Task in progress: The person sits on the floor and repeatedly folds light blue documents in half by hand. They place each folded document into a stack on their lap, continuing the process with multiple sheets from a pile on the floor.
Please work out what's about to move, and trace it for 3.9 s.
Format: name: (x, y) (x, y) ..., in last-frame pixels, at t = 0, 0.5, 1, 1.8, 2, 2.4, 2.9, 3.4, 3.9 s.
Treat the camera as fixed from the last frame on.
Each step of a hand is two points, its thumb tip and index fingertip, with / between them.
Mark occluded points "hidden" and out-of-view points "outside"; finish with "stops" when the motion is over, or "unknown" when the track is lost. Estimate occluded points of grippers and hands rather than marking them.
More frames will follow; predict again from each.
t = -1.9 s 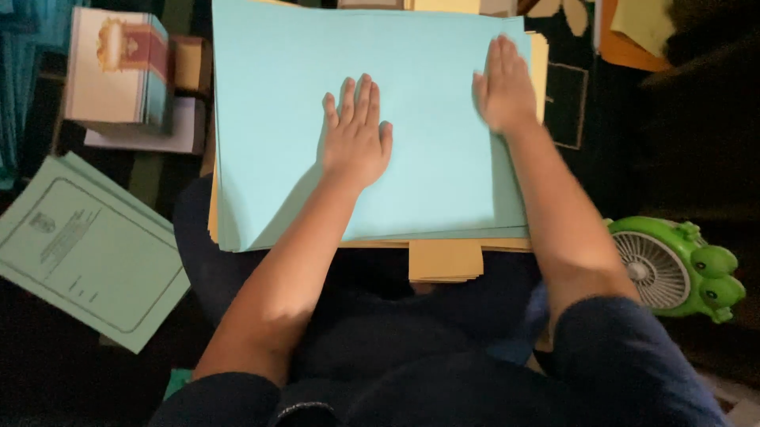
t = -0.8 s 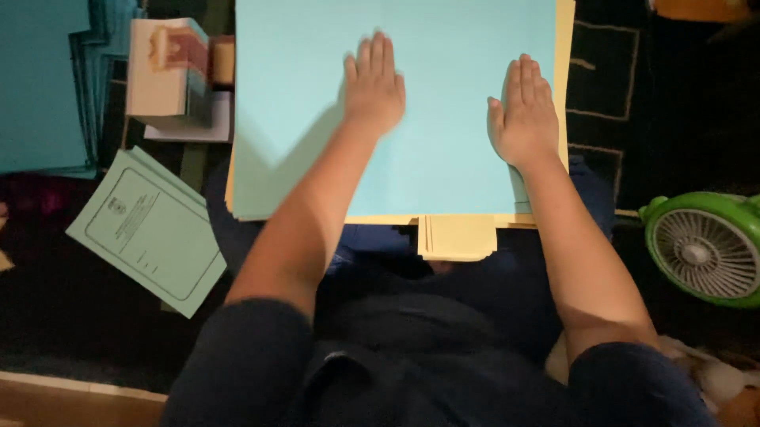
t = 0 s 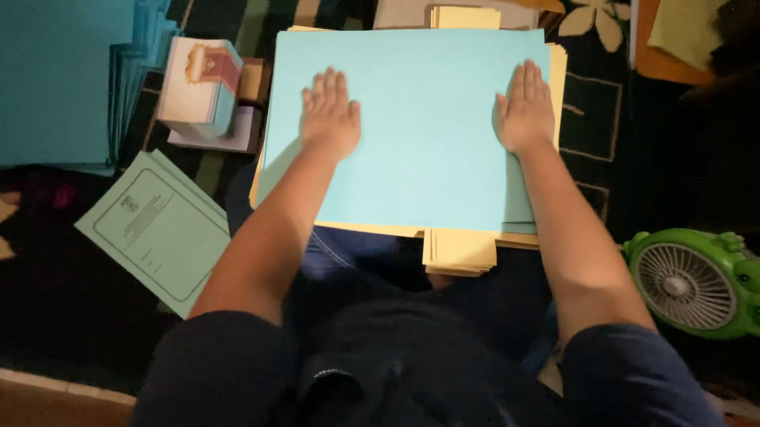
light blue printed folder: (157, 232) (157, 232) (157, 232) (162, 236) (160, 223) (166, 228) (159, 230) (41, 194) (517, 83)
left hand: (354, 100)/(339, 73) (359, 205)/(350, 173) (354, 200)/(342, 165) (182, 287)/(147, 306) (194, 283)/(154, 298) (182, 282)/(154, 297) (140, 288)/(129, 282) (9, 320)/outside (370, 185)/(379, 169)
right hand: (502, 92)/(523, 66) (371, 200)/(380, 159) (350, 74)/(371, 44) (164, 294)/(140, 248) (197, 257)/(199, 221) (212, 259)/(222, 221) (210, 260)/(222, 232) (170, 220)/(164, 201) (545, 156)/(549, 135)

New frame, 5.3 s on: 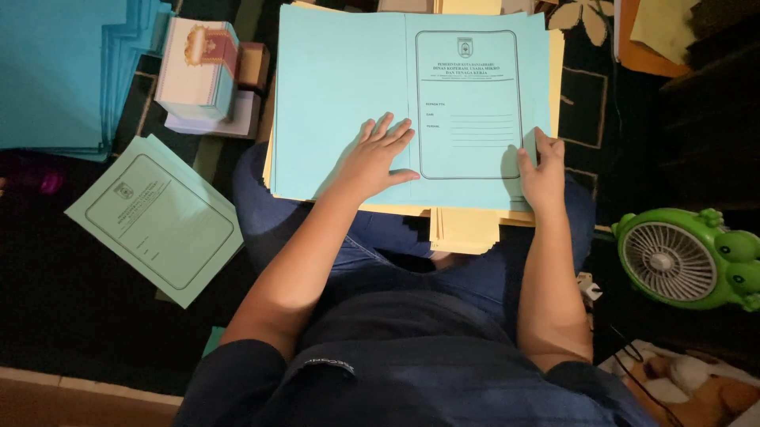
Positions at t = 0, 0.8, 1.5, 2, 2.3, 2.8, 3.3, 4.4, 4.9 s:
light blue printed folder: (471, 107) (471, 106) (439, 93) (412, 104) (412, 108) (407, 112) stops
left hand: (419, 176)/(413, 133) (416, 176)/(411, 133) (398, 162)/(412, 134) (371, 105)/(375, 77) (407, 112)/(414, 86) (386, 115)/(391, 84) (397, 107)/(391, 81) (423, 119)/(416, 89) (417, 116)/(412, 84)
right hand: (523, 151)/(537, 133) (523, 161)/(537, 150) (409, 161)/(411, 134) (396, 165)/(404, 130) (407, 164)/(408, 129) (396, 81)/(402, 51) (419, 86)/(430, 59) (509, 119)/(526, 92) (499, 87)/(519, 62)

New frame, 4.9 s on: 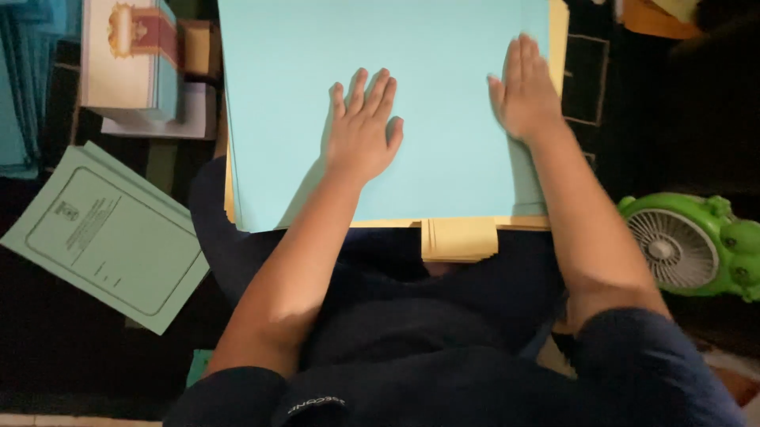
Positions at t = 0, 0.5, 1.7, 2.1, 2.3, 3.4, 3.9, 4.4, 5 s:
light blue printed folder: (104, 238) (104, 238) (104, 238) (104, 238) (104, 238) (121, 242) (115, 251) (113, 249) (31, 236)
left hand: (400, 121)/(391, 81) (390, 119)/(388, 84) (415, 64)/(406, 27) (381, 230)/(385, 207) (161, 246)/(178, 235) (142, 297)/(108, 314) (141, 304)/(104, 319) (117, 312)/(97, 319) outside
right hand: (494, 78)/(517, 44) (485, 68)/(509, 33) (501, 130)/(529, 98) (470, 150)/(501, 118) (391, 178)/(420, 134) (195, 258)/(203, 213) (183, 274)/(190, 235) (186, 270)/(187, 232) (127, 249)/(133, 218)

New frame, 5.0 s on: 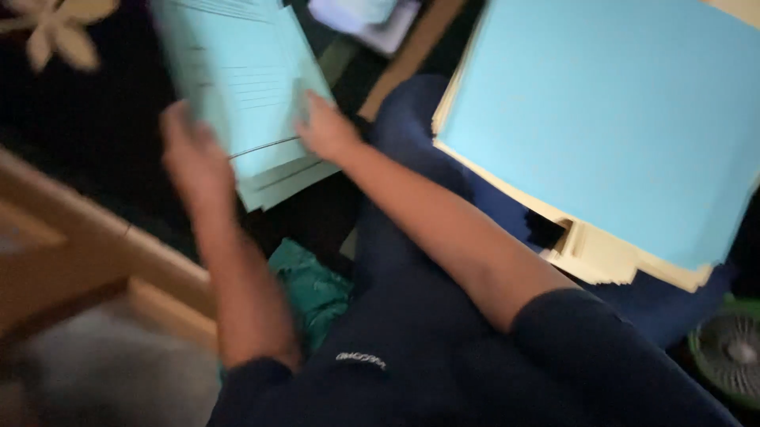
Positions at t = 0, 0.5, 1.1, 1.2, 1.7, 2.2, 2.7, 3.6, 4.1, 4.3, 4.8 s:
light blue printed folder: (237, 65) (491, 26) (713, 151) (709, 150) (696, 146) (710, 146) (707, 136) (641, 119) (624, 117) (620, 112) (611, 110)
left hand: (202, 126)/(185, 105) (421, 164)/(376, 135) (617, 175)/(626, 141) (625, 178)/(626, 139) (613, 183)/(618, 136) (607, 178)/(613, 136) (597, 162)/(611, 135) (664, 121)/(680, 93) (640, 124)/(647, 87) (639, 123)/(646, 86) (638, 115)/(642, 81)
right hand: (296, 117)/(307, 93) (637, 187)/(650, 163) (734, 240)/(746, 224) (731, 238)/(744, 222) (708, 239)/(715, 235) (759, 229)/(746, 224) (699, 182)/(695, 171) (599, 179)/(630, 143) (679, 198)/(712, 176) (692, 209)/(725, 188) (703, 188)/(729, 163)

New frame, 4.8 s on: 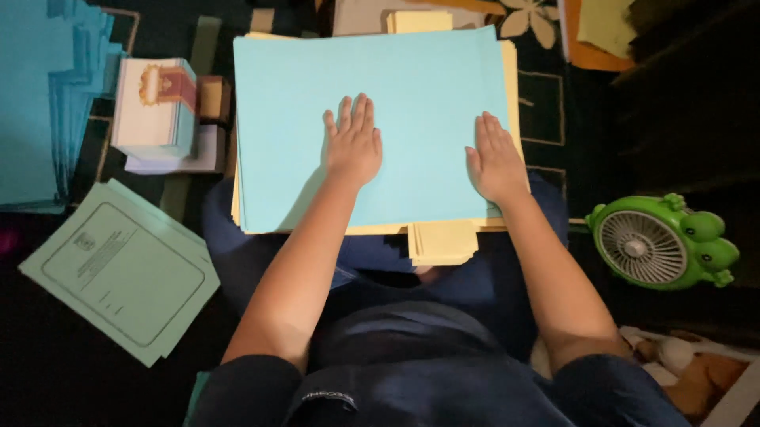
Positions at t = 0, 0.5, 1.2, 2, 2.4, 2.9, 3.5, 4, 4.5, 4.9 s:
light blue printed folder: (370, 130) (366, 128) (381, 137) (393, 119) (391, 132) (383, 135) (358, 118) (310, 166) stops
light blue printed folder: (116, 273) (116, 273) (116, 273) (116, 273) (116, 273) (116, 273) (116, 273) (116, 273) (120, 274) (130, 265)
left hand: (376, 129)/(370, 104) (374, 132)/(365, 101) (398, 166)/(380, 135) (387, 57)/(368, 31) (384, 143)/(374, 113) (389, 203)/(376, 172) (379, 195)/(371, 162) (262, 217)/(264, 196) (141, 328)/(113, 351) (118, 330)/(112, 335)
right hand: (469, 150)/(479, 123) (448, 56)/(462, 32) (467, 128)/(483, 102) (416, 74)/(440, 44) (461, 114)/(485, 91) (379, 158)/(387, 126) (428, 73)/(457, 44) (426, 209)/(464, 175) (170, 321)/(148, 287) (200, 301)/(204, 273)

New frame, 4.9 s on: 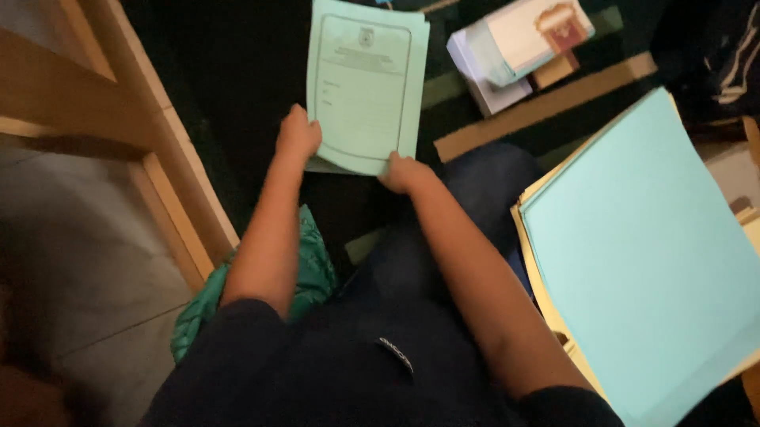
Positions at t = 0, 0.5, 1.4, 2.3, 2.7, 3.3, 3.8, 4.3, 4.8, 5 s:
light blue printed folder: (363, 90) (388, 23) (684, 337) (683, 336) (674, 326) (677, 326) (703, 339) (661, 290) (633, 274) (630, 271)
left hand: (316, 122)/(305, 118) (308, 96)/(312, 68) (617, 329)/(638, 310) (595, 335)/(628, 301) (593, 336)/(627, 299) (593, 334)/(626, 297) (600, 309)/(622, 298) (750, 314)/outside (652, 289)/(674, 273) (654, 294)/(675, 276)
right hand: (375, 176)/(394, 160) (437, 165)/(440, 145) outside outside (654, 417)/(671, 421) (668, 423)/(676, 422) (730, 414)/(698, 366) (601, 318)/(626, 297) (603, 320)/(638, 303) (626, 344)/(665, 341)

